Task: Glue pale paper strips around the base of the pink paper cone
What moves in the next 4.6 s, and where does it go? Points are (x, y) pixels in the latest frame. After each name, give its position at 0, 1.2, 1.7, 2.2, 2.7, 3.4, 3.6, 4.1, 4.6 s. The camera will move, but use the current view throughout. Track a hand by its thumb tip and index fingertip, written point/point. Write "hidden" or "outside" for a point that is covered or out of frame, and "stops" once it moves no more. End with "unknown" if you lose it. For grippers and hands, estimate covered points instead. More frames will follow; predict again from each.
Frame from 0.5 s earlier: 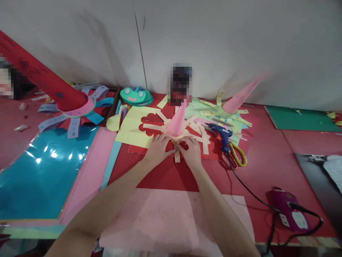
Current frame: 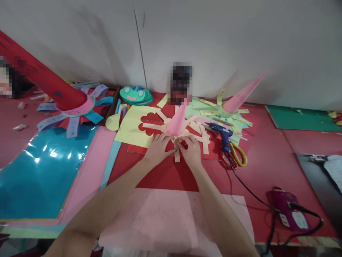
blue hot glue gun: (223, 134) (223, 134) (223, 134) (223, 134) (224, 132) (225, 131) (231, 130) (209, 132) (201, 135)
left hand: (175, 149)/(172, 138) (175, 149)/(172, 139) (172, 145)/(174, 141) (175, 151)/(173, 141) (176, 149)/(173, 143) (177, 151)/(174, 143) (177, 151)/(174, 143) (177, 151)/(176, 143) (178, 151)/(178, 143)
right hand: (179, 141)/(178, 139) (182, 140)/(177, 141) (182, 140)/(178, 140) (233, 137)/(230, 138) (226, 136)/(225, 138) (229, 136)/(228, 139) (234, 136)/(232, 138) (201, 140)/(214, 134) (199, 144)/(207, 139)

